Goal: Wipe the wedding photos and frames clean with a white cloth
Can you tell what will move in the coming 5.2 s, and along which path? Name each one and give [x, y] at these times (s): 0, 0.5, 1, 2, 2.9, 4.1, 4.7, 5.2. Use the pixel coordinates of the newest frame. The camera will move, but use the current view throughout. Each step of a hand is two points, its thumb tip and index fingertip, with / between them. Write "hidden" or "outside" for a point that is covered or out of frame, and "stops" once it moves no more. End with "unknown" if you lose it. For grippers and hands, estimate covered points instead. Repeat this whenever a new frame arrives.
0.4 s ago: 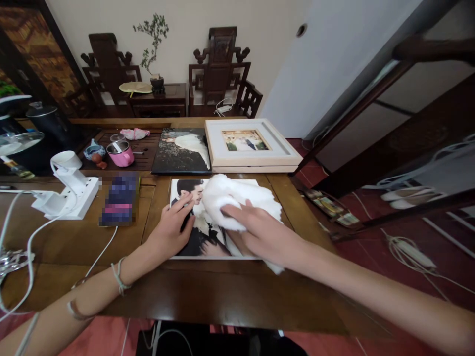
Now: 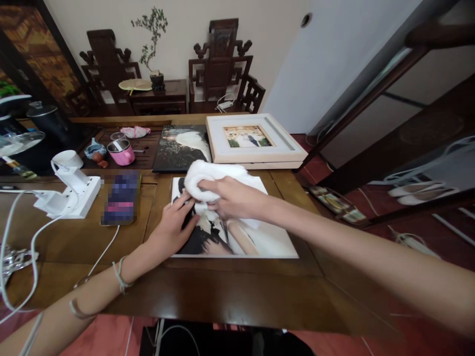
white fluffy cloth: [215, 183] [278, 234] [261, 183] [256, 199] [237, 194] [247, 265] [225, 182] [245, 251]
left hand: [198, 215]/[202, 201] [195, 213]/[201, 195] [195, 213]/[197, 195] [191, 211]/[195, 194] stops
right hand: [222, 200]/[201, 197] [297, 267]/[265, 268] [282, 208]/[249, 201] [272, 229]/[243, 226] [239, 222]/[217, 216] [240, 305]/[219, 304] [227, 209]/[205, 199] [253, 291]/[223, 287]

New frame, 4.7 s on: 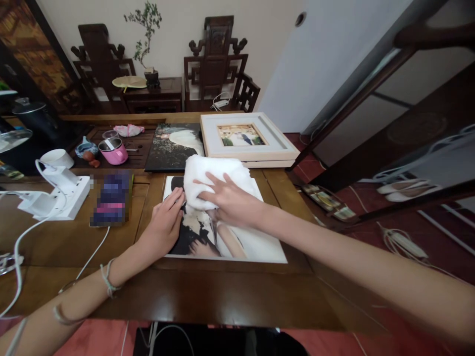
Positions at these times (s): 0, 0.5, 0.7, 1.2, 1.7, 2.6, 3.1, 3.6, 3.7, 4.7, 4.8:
white fluffy cloth: [217, 182] [237, 252] [230, 206] [237, 265] [199, 182] [270, 256] [250, 181] [280, 284] [277, 277] [243, 232] [235, 206]
left hand: [181, 212]/[190, 193] [181, 211]/[189, 194] [181, 208]/[189, 192] [183, 208]/[189, 192] [185, 212]/[196, 202] [184, 213]/[191, 195] stops
right hand: [220, 209]/[198, 199] [244, 292]/[215, 288] [232, 240]/[202, 227] [249, 304]/[215, 303] [202, 198]/[182, 197] [299, 302]/[251, 298] [278, 204]/[243, 202] [307, 326]/[267, 334] [310, 324]/[269, 333] [259, 272]/[222, 267] [248, 235]/[217, 231]

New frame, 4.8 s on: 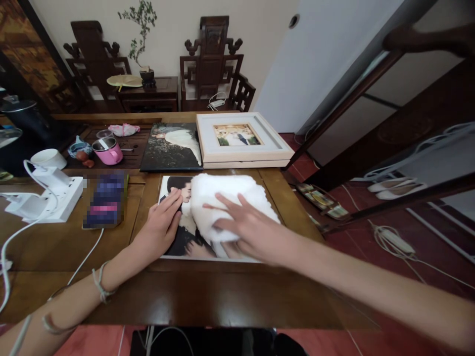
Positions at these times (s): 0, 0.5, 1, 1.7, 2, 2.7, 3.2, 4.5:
white fluffy cloth: [230, 206] [226, 243] [218, 185] [230, 247] [221, 193] [224, 199] [202, 184] [253, 201]
left hand: [180, 214]/[189, 196] [177, 214]/[188, 195] [176, 214]/[188, 196] [177, 214]/[188, 196] [175, 208]/[182, 189] [183, 216]/[191, 199] [183, 216]/[192, 203] [182, 216]/[188, 196]
right hand: [242, 235]/[212, 231] [231, 283]/[200, 275] [218, 211]/[192, 199] [239, 288]/[206, 282] [216, 224]/[191, 209] [241, 225]/[207, 220] [212, 200]/[186, 197] [274, 233]/[241, 227]

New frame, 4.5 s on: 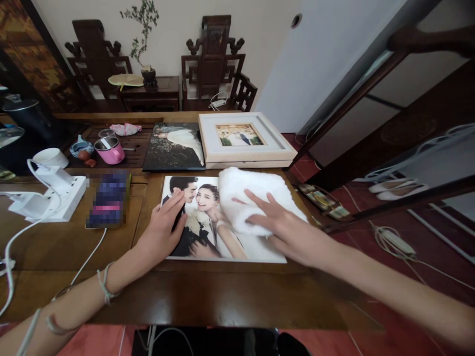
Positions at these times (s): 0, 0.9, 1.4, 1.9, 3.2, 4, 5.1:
white fluffy cloth: [257, 201] [246, 185] [251, 257] [231, 187] [238, 263] [230, 205] [239, 244]
right hand: [278, 233]/[244, 227] [268, 209]/[236, 204] [277, 300]/[237, 299] [232, 214]/[212, 208] [241, 302]/[213, 303] [234, 240]/[206, 230] [252, 279]/[218, 278]

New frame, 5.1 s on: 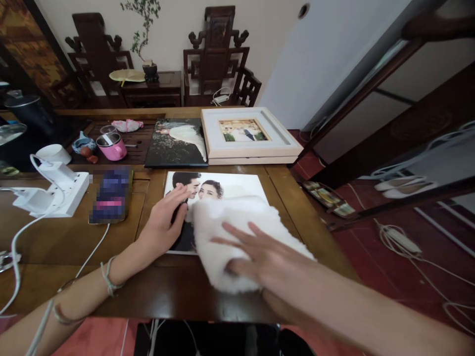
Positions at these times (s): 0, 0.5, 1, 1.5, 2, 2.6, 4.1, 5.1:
white fluffy cloth: [243, 240] [190, 174] [256, 180] [260, 224] [255, 187] [260, 216] [240, 179] [232, 189]
right hand: [257, 275]/[222, 274] [195, 189]/[173, 189] [274, 199]/[244, 191] [295, 257]/[248, 254] [284, 215]/[250, 208] [292, 252]/[258, 253] [253, 201]/[226, 197] [238, 216]/[214, 210]

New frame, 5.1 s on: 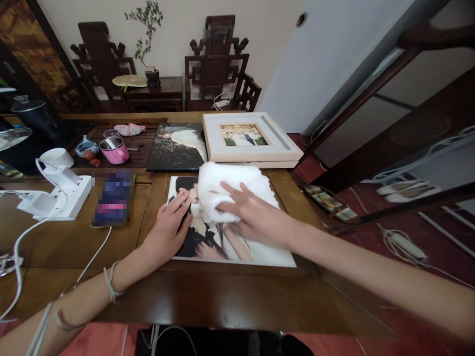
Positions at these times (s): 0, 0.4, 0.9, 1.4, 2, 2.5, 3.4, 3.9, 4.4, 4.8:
white fluffy cloth: [234, 193] [245, 269] [225, 181] [245, 266] [220, 266] [226, 188] [262, 209] [237, 189] [240, 222] [234, 191]
left hand: [191, 216]/[197, 196] [189, 215]/[198, 195] [189, 215]/[198, 196] [188, 216]/[197, 196] [176, 199]/[182, 185] [192, 217]/[198, 198] [192, 214]/[199, 194] [193, 213]/[198, 197] [193, 212]/[200, 196] [194, 214]/[202, 199]
right hand: [240, 220]/[216, 214] [251, 311]/[228, 314] [225, 208]/[205, 201] [253, 305]/[228, 308] [225, 306]/[213, 311] [235, 212]/[207, 203] [284, 243]/[249, 238] [255, 212]/[224, 211] [265, 255]/[228, 255] [245, 215]/[218, 209]

